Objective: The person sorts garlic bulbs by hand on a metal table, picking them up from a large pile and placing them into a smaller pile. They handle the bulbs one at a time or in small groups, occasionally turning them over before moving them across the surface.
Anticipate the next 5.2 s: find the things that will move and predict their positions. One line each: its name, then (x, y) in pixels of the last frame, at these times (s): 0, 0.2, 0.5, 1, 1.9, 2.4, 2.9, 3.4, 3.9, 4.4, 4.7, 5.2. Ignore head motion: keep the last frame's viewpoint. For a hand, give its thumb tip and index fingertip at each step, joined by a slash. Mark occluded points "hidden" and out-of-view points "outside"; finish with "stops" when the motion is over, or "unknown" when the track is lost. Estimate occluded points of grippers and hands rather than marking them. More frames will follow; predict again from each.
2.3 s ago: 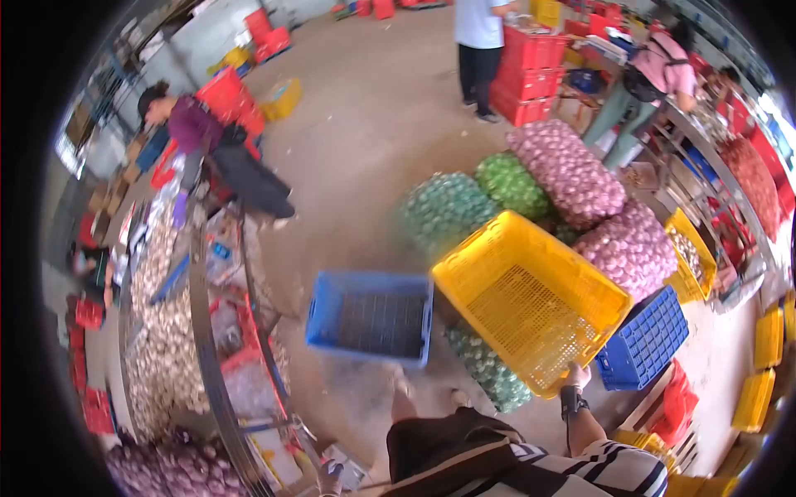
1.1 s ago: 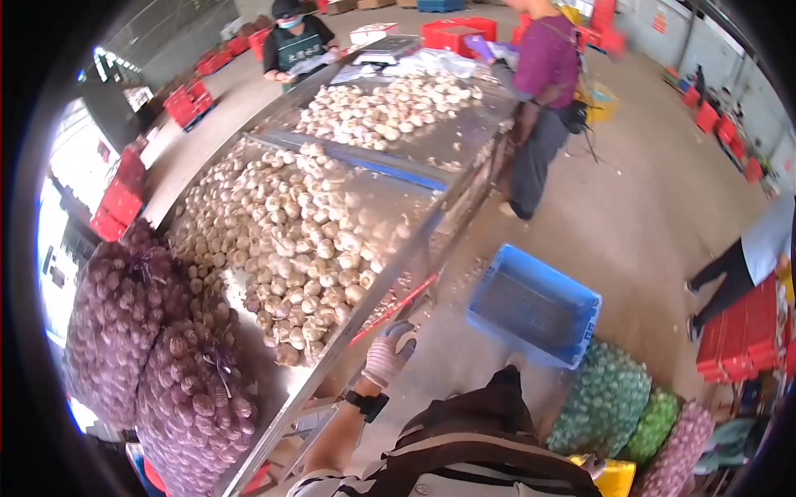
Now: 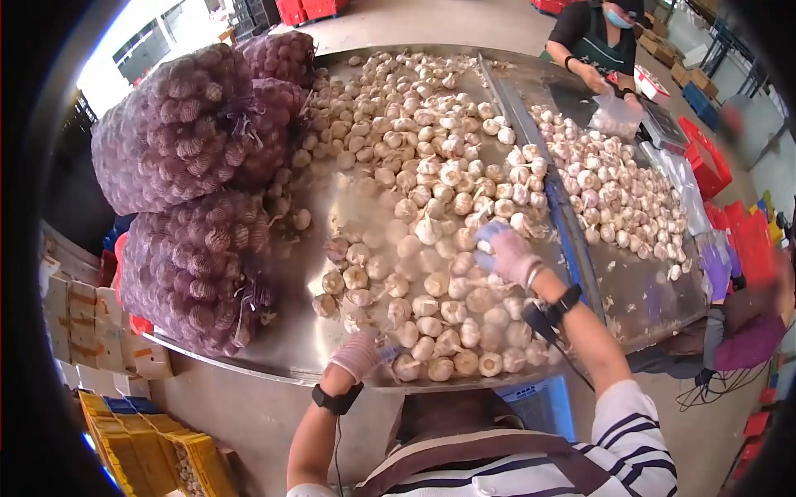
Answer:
handful of garlic bulbs: hidden hidden (422, 164) (421, 169) (407, 155) (518, 260) (618, 376) (555, 399) hidden hidden hidden hidden
handful of garlic bulbs: hidden hidden (416, 262) (411, 248) (347, 243) (446, 249) hidden hidden hidden hidden hidden hidden
white garlic bulb: hidden hidden hidden hidden hidden hidden hidden (513, 319) (515, 311) (454, 307) hidden hidden
left hand: (401, 350)/(381, 333) (380, 293)/(370, 279) (405, 280)/(414, 243) (408, 276)/(417, 241) (318, 235)/(341, 230) (474, 283)/(468, 247) (469, 317)/(475, 296) (512, 329)/(516, 310) (519, 326)/(517, 297) (441, 284)/(448, 289) (487, 295)/(472, 306) (495, 293)/(490, 277)
right hand: (477, 254)/(478, 237) (454, 233)/(455, 219) (422, 174)/(423, 161) (421, 175)/(423, 163) (400, 152)/(397, 142) (493, 258)/(466, 251) (629, 380)/(613, 366) (573, 396)/(564, 394) (601, 314)/(607, 302) (570, 320)/(570, 296) (580, 357)/(578, 338) (535, 293)/(535, 287)

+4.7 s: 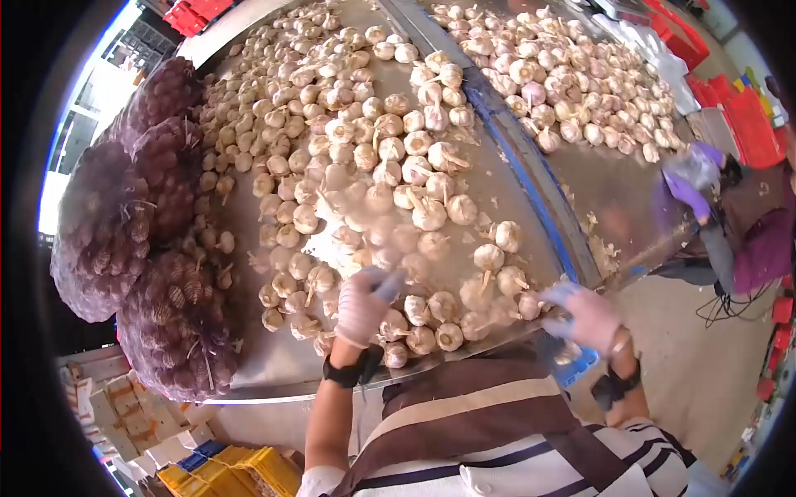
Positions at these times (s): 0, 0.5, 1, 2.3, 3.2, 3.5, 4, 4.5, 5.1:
handful of garlic bulbs: hidden (398, 266) (330, 306) (490, 298) hidden hidden hidden hidden hidden
large white garlic bulb: hidden hidden hidden hidden (375, 241) (388, 250) (402, 262) (470, 266) hidden
white garlic bulb: (461, 210) (461, 210) (461, 210) (461, 210) (460, 206) (457, 210) (511, 144) hidden hidden
left hand: (402, 276)/(392, 292) (413, 269)/(404, 248) (294, 287)/(330, 272) (497, 321)/(486, 266) (392, 254)/(375, 213) (415, 268)/(378, 229) (428, 282)/(391, 240) (480, 292)/(473, 238) (392, 242)/(392, 224)
right hand: (547, 326)/(544, 298) (476, 247)/(477, 235) (424, 323)/(419, 306) (483, 316)/(484, 283) (464, 219)/(463, 193) (457, 226)/(461, 194) (521, 137)/(498, 136) (476, 273)/(462, 241) (420, 228)/(415, 215)

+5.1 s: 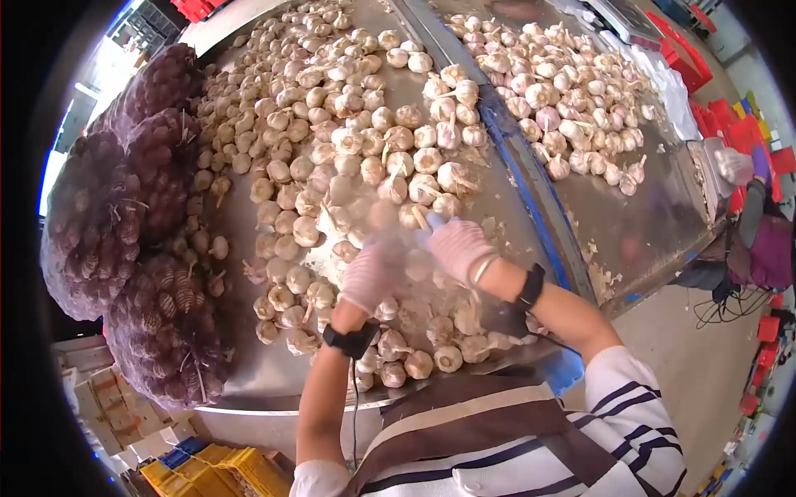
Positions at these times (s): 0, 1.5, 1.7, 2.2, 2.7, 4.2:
white garlic bulb: (425, 234) (467, 277) (436, 278) hidden hidden hidden
white garlic bulb: hidden (400, 298) (432, 320) hidden hidden hidden
left hand: (398, 264)/(399, 245) (400, 317)/(400, 303) (449, 320)/(422, 274) (446, 343)/(444, 323) (417, 312)/(447, 317) (458, 354)/(465, 326)
right hand: (428, 252)/(423, 237) (465, 248)/(446, 261) (474, 263)/(439, 267) (481, 304)/(469, 277) (534, 262)/(528, 261) (544, 319)/(545, 307)

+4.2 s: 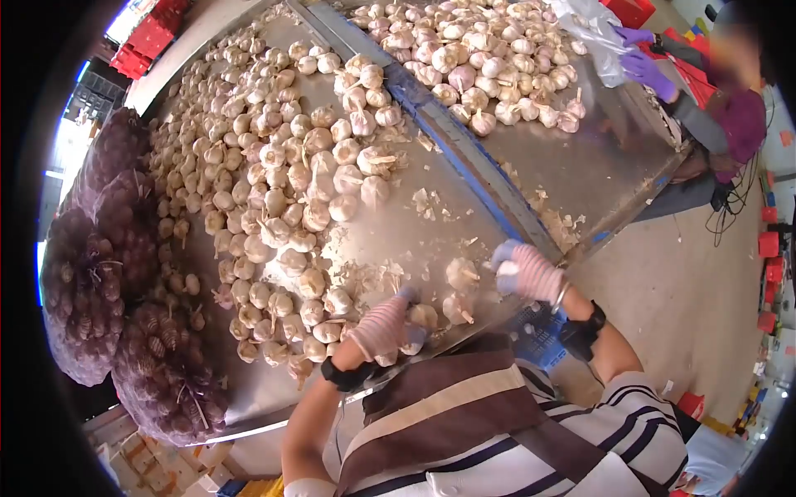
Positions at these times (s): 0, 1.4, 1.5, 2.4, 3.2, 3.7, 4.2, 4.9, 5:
handful of garlic bulbs: (507, 271) (444, 236) (444, 225) hidden hidden hidden hidden hidden hidden
white garlic bulb: hidden hidden hidden (286, 330) (312, 321) hidden hidden hidden hidden
handful of garlic bulbs: hidden hidden hidden hidden (384, 305) (387, 309) (380, 241) hidden hidden
left hand: (416, 334)/(418, 304) (421, 259)/(393, 210) (396, 255)/(368, 209) (306, 326)/(298, 318) (313, 326)/(317, 307) (298, 349)/(300, 312) (275, 334)/(257, 317) (277, 327)/(259, 307) (252, 331)/(229, 315)
right hand: (495, 280)/(495, 266) (482, 202)/(418, 217) (490, 187)/(424, 198) (542, 335)/(538, 311) (391, 330)/(373, 323) (376, 317)/(362, 321) (398, 218)/(386, 220) (601, 195)/(598, 177) (606, 287)/(591, 257)

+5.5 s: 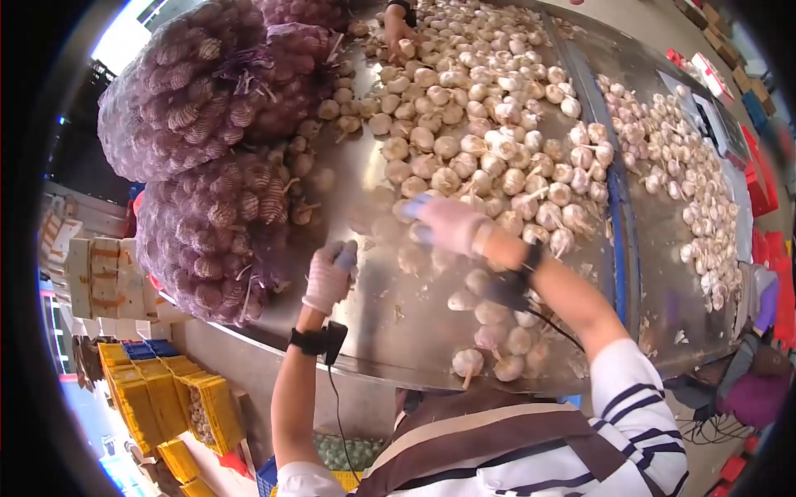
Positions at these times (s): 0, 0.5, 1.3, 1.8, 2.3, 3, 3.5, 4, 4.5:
handful of garlic bulbs: hidden (355, 224) (530, 324) (604, 309) hidden hidden hidden hidden hidden
handful of garlic bulbs: hidden hidden hidden hidden hidden (544, 287) (578, 293) hidden hidden
left hand: (355, 245)/(357, 261) (361, 231)/(361, 215) (522, 291)/(547, 315) (602, 344)/(617, 307) (522, 276)/(531, 254) (493, 295)/(501, 270) (584, 309)/(583, 262) (483, 303)/(483, 287) (491, 320)/(508, 301)
right hand: (417, 230)/(407, 214) (402, 228)/(387, 208) (602, 409)/(605, 376) (623, 285)/(595, 280) (543, 247)/(541, 232) (553, 303)/(542, 282) (607, 276)/(582, 260) (538, 288)/(534, 267) (568, 282)/(553, 280)

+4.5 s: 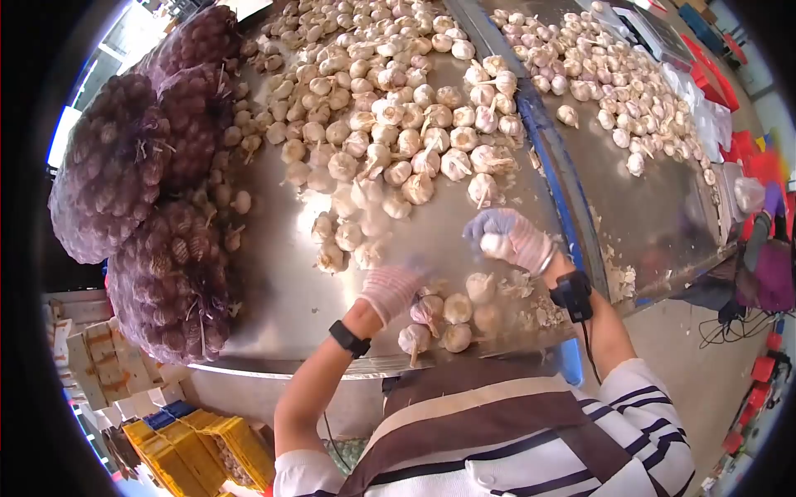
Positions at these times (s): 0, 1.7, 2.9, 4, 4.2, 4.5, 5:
white garlic bulb: (495, 245) (525, 275) hidden hidden hidden hidden hidden
pinkish garlic bulb with stem: (414, 339) hidden (408, 326) (508, 243) (566, 150) hidden hidden
left hand: (419, 290)/(431, 267) (516, 288)/(512, 229) (404, 292)/(417, 308) (510, 319)/(487, 243) (407, 247)/(380, 208) (366, 249)/(316, 223) (317, 135)/(298, 121)
right hand: (481, 230)/(467, 232) (534, 262)/(495, 262) (484, 326)/(484, 311) (545, 238)/(506, 238) (590, 169)/(559, 151) (552, 113)/(522, 110) (388, 70)/(393, 61)

